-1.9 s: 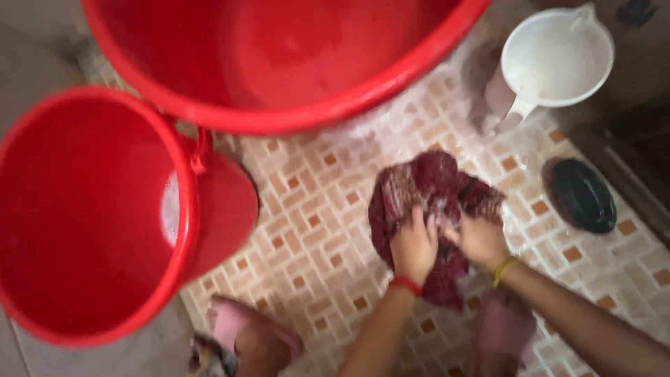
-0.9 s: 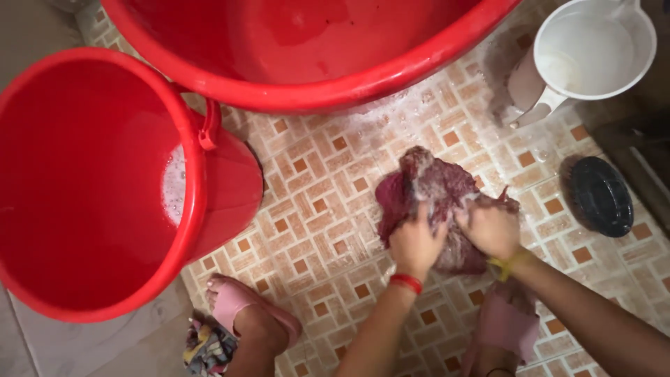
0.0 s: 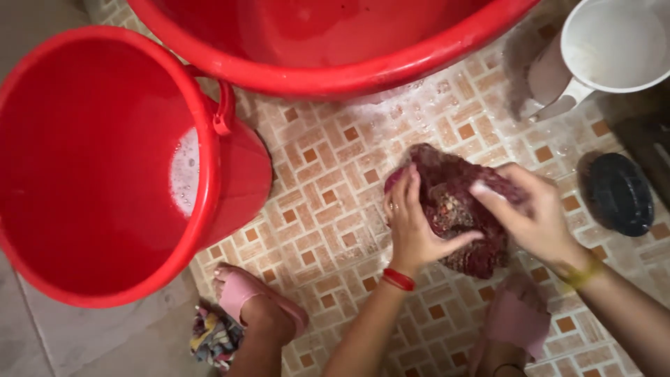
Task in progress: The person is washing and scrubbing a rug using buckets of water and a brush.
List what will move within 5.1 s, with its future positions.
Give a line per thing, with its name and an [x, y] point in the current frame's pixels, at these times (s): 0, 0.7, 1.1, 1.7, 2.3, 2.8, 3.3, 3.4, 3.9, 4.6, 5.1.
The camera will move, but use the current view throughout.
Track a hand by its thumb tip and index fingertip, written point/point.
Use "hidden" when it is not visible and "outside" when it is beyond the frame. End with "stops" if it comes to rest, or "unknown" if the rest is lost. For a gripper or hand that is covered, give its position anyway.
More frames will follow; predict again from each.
maroon knitted rug: [452, 207] [645, 190] outside [638, 241] [534, 198] [450, 185] [437, 180] [435, 190] [544, 163] [445, 199] [479, 189]
left hand: [475, 234]/[416, 172] [542, 256]/[472, 213] [483, 240]/[410, 213] [547, 260]/[467, 134] [447, 188]/[468, 164] [407, 192]/[366, 174] [438, 128]/[397, 116] [436, 131]/[413, 132] [509, 129]/[491, 120] [449, 160]/[391, 133] [505, 196]/[442, 144]
right hand: [481, 191]/[485, 183] outside outside unknown

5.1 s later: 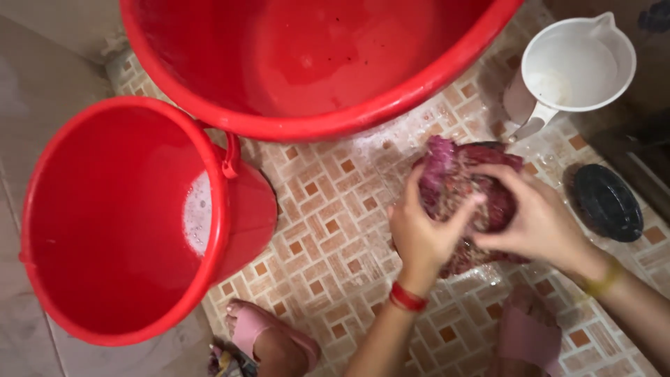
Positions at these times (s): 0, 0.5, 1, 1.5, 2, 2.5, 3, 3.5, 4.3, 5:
maroon knitted rug: [466, 199] [447, 243] [455, 244] [464, 234] [448, 233] [449, 225] [448, 227] [459, 255] [458, 243] [462, 223]
left hand: [483, 200]/[428, 165] [461, 249]/[421, 220] [446, 217]/[397, 195] [478, 265]/[452, 197] [454, 278]/[435, 226] [457, 259]/[436, 196] [452, 251]/[435, 195] [457, 297]/[464, 288] [462, 289]/[447, 240] [460, 225]/[433, 189]
right hand: [474, 238]/[479, 170] [458, 267]/[465, 228] [460, 249]/[493, 183] [484, 259]/[479, 201] [471, 269]/[463, 221] [469, 255]/[458, 181] [476, 252]/[443, 190] [487, 308]/[471, 277] [474, 286]/[462, 229] [475, 234]/[461, 195]

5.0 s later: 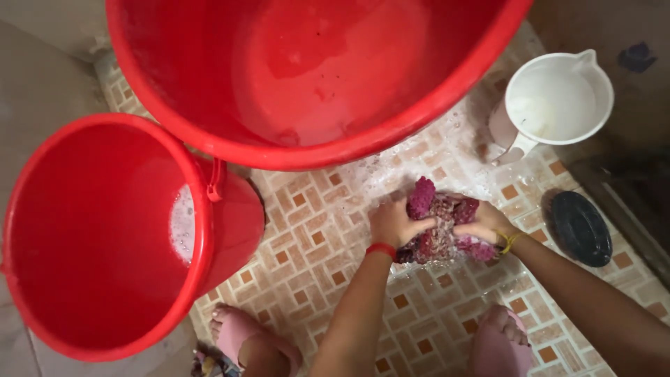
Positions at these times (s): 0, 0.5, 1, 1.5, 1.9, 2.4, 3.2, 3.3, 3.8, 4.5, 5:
maroon knitted rug: [440, 225] [464, 266] [656, 346] outside stops
red plastic bucket: [126, 236] [126, 236] [126, 236] [126, 236] [126, 236] [117, 231] [277, 305] [274, 309] [281, 328] [307, 351] [302, 329]
left hand: [437, 226]/[413, 188] [464, 294]/[440, 232] [580, 334]/[573, 289] [526, 296]/[530, 259] [216, 248]/[220, 230] [110, 328]/[87, 288] [147, 290]/[121, 258] [146, 285]/[121, 255] [135, 265]/[140, 262] [194, 234]/[201, 252] [204, 196]/[208, 205]
right hand: [452, 235]/[441, 196] [469, 291]/[488, 234] [638, 369]/outside [577, 298]/[565, 233] [328, 330]/[298, 264] [193, 292]/[181, 281] outside outside outside [363, 350]/[368, 335] [332, 339]/[343, 320]

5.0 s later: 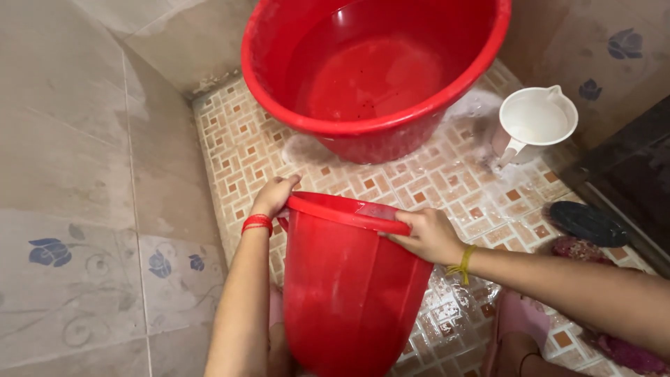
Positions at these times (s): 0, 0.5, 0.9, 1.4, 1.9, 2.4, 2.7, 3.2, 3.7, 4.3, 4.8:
red plastic bucket: [354, 278] [369, 251] [369, 251] [361, 255] [290, 249] [274, 245] [264, 217] [250, 216] [249, 206] [257, 200] [250, 197]
left hand: [297, 176]/[293, 189] [340, 178]/[322, 152] [346, 182]/[329, 154] [341, 190]/[335, 171] [215, 187]/[218, 193] [209, 267]/[205, 276] [208, 246]/[195, 252] [268, 206]/[243, 200] [328, 179]/[316, 160] [325, 144]/[296, 124] [314, 141]/[295, 122]
right hand: [388, 235]/[394, 227] [422, 185]/[420, 188] [424, 181]/[420, 188] [430, 178]/[421, 190] [293, 231]/[302, 221] [315, 291]/[306, 274] [316, 250]/[313, 247] [362, 225]/[329, 208] [537, 134]/[551, 139] [523, 128]/[516, 146] [569, 100]/[570, 108]

